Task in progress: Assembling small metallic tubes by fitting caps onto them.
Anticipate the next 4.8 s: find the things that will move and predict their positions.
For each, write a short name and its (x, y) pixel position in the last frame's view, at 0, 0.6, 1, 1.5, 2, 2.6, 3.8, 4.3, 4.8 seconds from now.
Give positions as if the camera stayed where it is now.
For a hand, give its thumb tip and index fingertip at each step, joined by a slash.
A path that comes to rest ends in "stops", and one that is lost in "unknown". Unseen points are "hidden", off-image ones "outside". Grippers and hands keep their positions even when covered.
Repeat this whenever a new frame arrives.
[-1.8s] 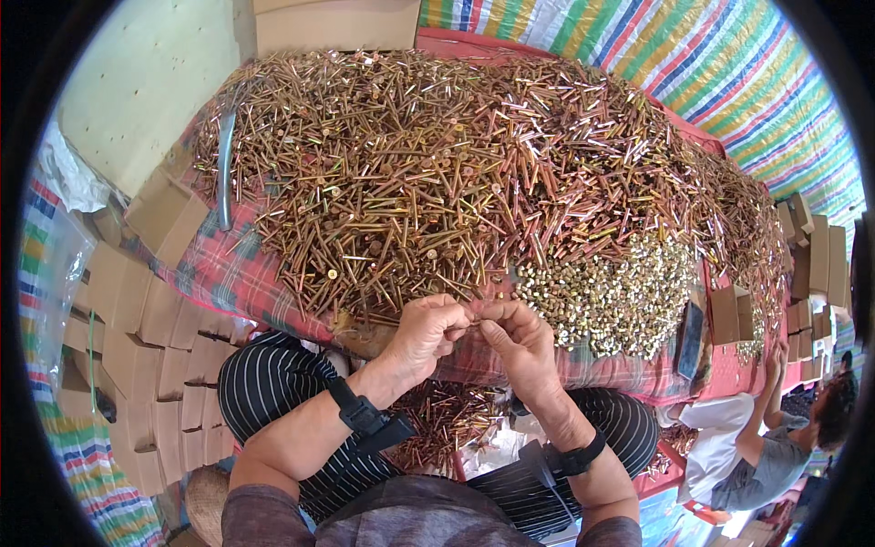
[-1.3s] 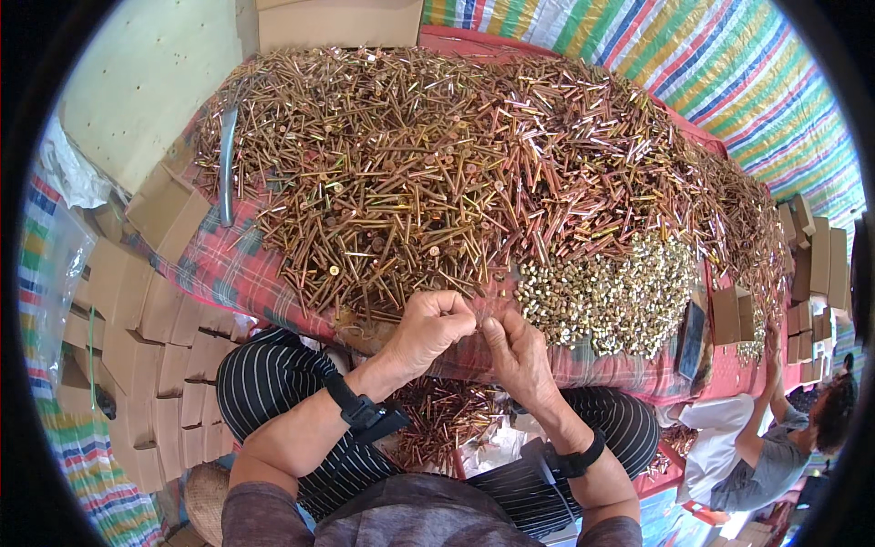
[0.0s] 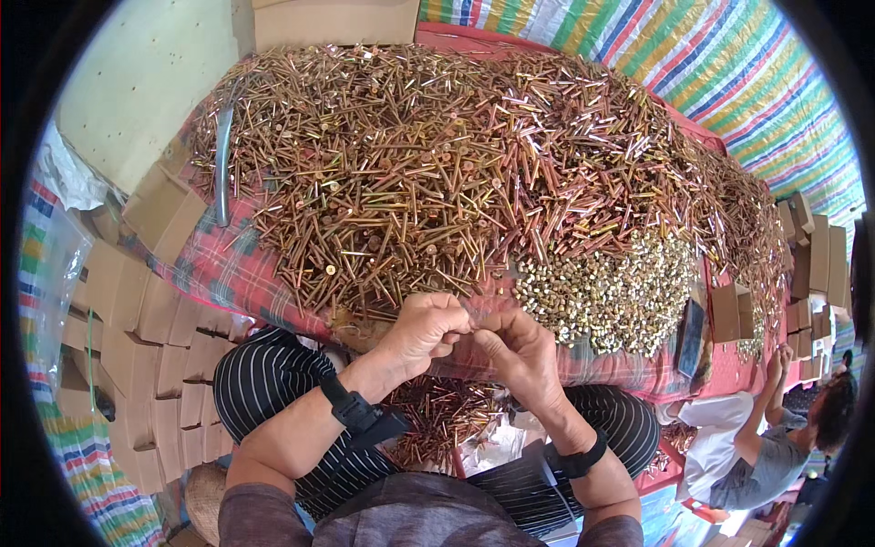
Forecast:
long brass screw: hidden hidden hidden (472, 282) (484, 300) (474, 296) (477, 318) (475, 322) hidden
copper-colored metal tube: hidden hidden hidden (512, 276) (501, 290) (465, 300) hidden hidden hidden
left hand: (464, 324)/(459, 323) (473, 343)/(474, 345) (449, 297)/(461, 278) (471, 290)/(477, 276) (477, 309)/(489, 297) (462, 301)/(472, 298) (472, 316)/(472, 317) (471, 319)/(466, 324) (468, 324)/(469, 326)
right hand: (479, 334)/(483, 333) (487, 326)/(496, 345) (537, 262)/(542, 240) (523, 273)/(538, 255) (519, 284)/(531, 268) (526, 283)/(526, 280) (483, 319)/(487, 310) (487, 317)/(486, 313) (479, 321)/(483, 338)

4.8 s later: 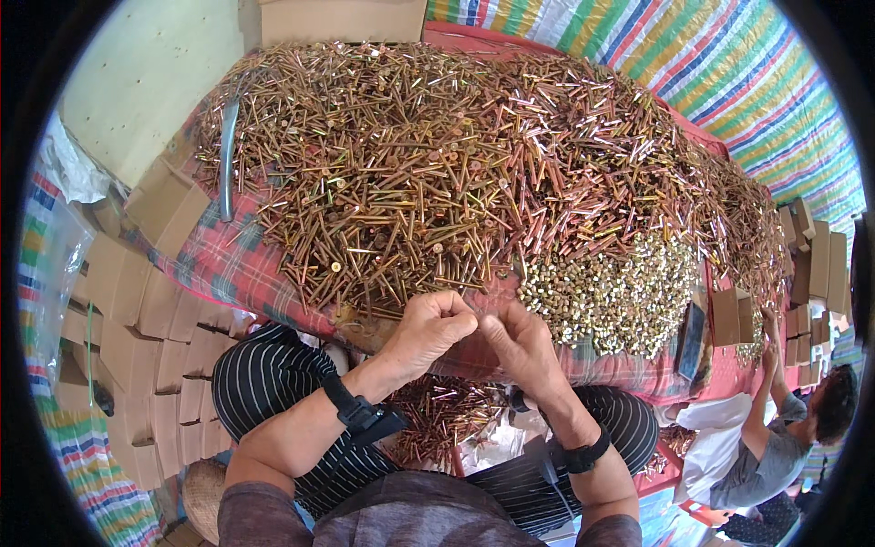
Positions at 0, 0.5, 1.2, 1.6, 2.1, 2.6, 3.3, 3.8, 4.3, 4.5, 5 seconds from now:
long brass screw: hidden hidden (481, 298) (481, 303) (466, 293) (468, 297) (470, 300) (477, 312) (477, 318) hidden hidden
copper-colored metal tube: hidden hidden (508, 284) (486, 299) (458, 296) (461, 298) (462, 303) hidden hidden hidden hidden
left hand: (472, 322)/(472, 324) (484, 356)/(483, 354) (472, 305)/(473, 299) (477, 306)/(483, 305) (454, 296)/(459, 294) (457, 297)/(461, 295) (459, 298)/(461, 299) (467, 307)/(467, 312) (471, 318)/(469, 321) (471, 320)/(469, 322) (456, 294)/(446, 291)
right hand: (482, 319)/(486, 336) (495, 298)/(507, 315) (519, 278)/(529, 259) (501, 295)/(498, 286) (487, 297)/(488, 290) (507, 282)/(505, 275) (510, 288)/(509, 285) (486, 315)/(486, 306) (484, 316)/(488, 320) (486, 313)/(489, 321) (495, 277)/(504, 271)

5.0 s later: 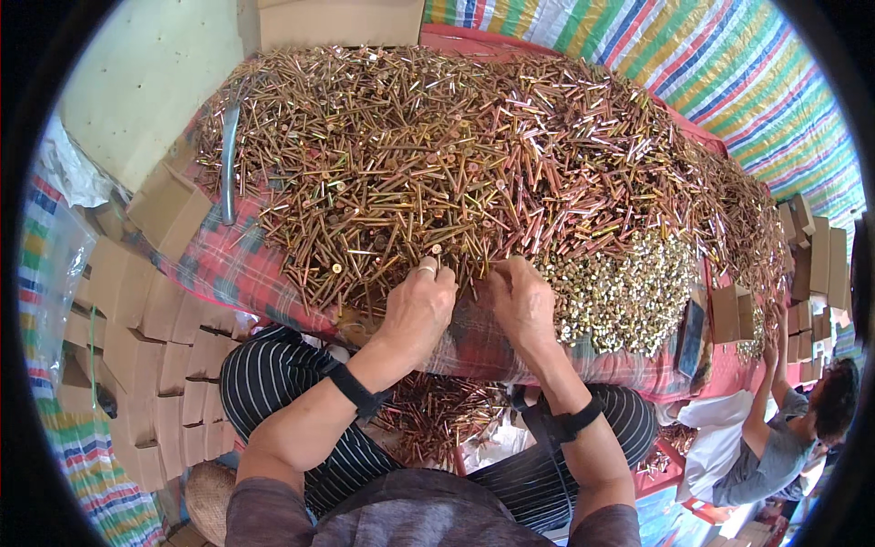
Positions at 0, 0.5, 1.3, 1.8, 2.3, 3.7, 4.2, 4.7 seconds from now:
long brass screw: hidden hidden hidden (465, 275) (476, 285) (483, 295) (483, 303) (482, 311)
copper-colored metal tube: hidden hidden hidden hidden (515, 269) (476, 297) hidden hidden
left hand: (456, 295)/(447, 292) (450, 298)/(447, 293) (448, 289)/(445, 264) (459, 280)/(467, 285) (468, 289)/(476, 290) (473, 292)/(481, 291) (472, 302)/(475, 301) (476, 309)/(477, 309)
right hand: (495, 278)/(504, 271) (500, 303)/(506, 288) (505, 280)/(505, 266) (502, 296)/(508, 292) (506, 281)/(513, 258) (509, 316)/(500, 304) (499, 305)/(496, 298) (493, 315)/(495, 310)

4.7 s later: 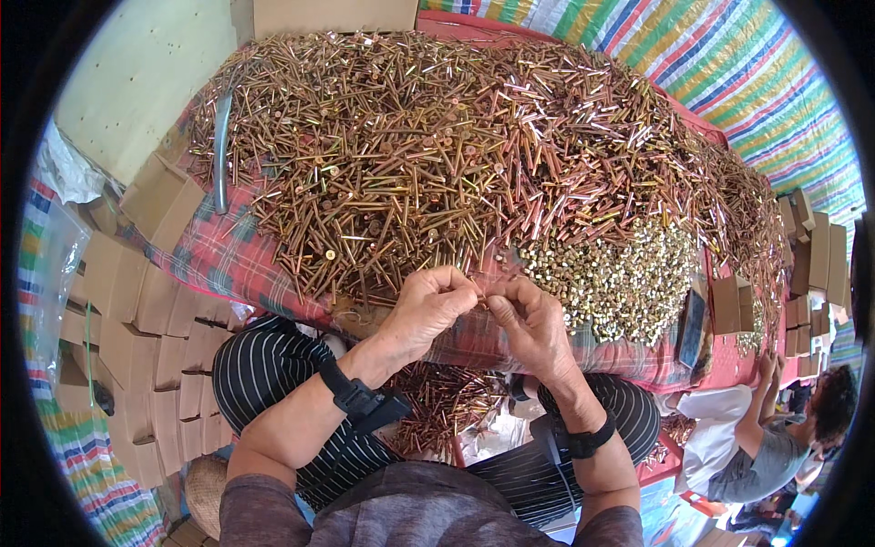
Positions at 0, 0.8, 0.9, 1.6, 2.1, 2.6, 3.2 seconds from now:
long brass screw: hidden hidden hidden hidden (464, 294) (477, 263) (475, 279)
golden metal tube: hidden hidden hidden hidden hidden (509, 267) (494, 280)
left hand: (474, 296)/(476, 296) (485, 350)/(489, 345) (485, 336)/(487, 325) (469, 289)/(457, 289) (465, 293)/(475, 290) (467, 279)/(473, 262) (460, 291)/(474, 276)
right hand: (493, 302)/(494, 297) (498, 296)/(506, 315) (510, 276)/(522, 285) (500, 270)/(507, 264) (553, 249)/(556, 237) (533, 277)/(528, 264) (525, 291)/(515, 273)

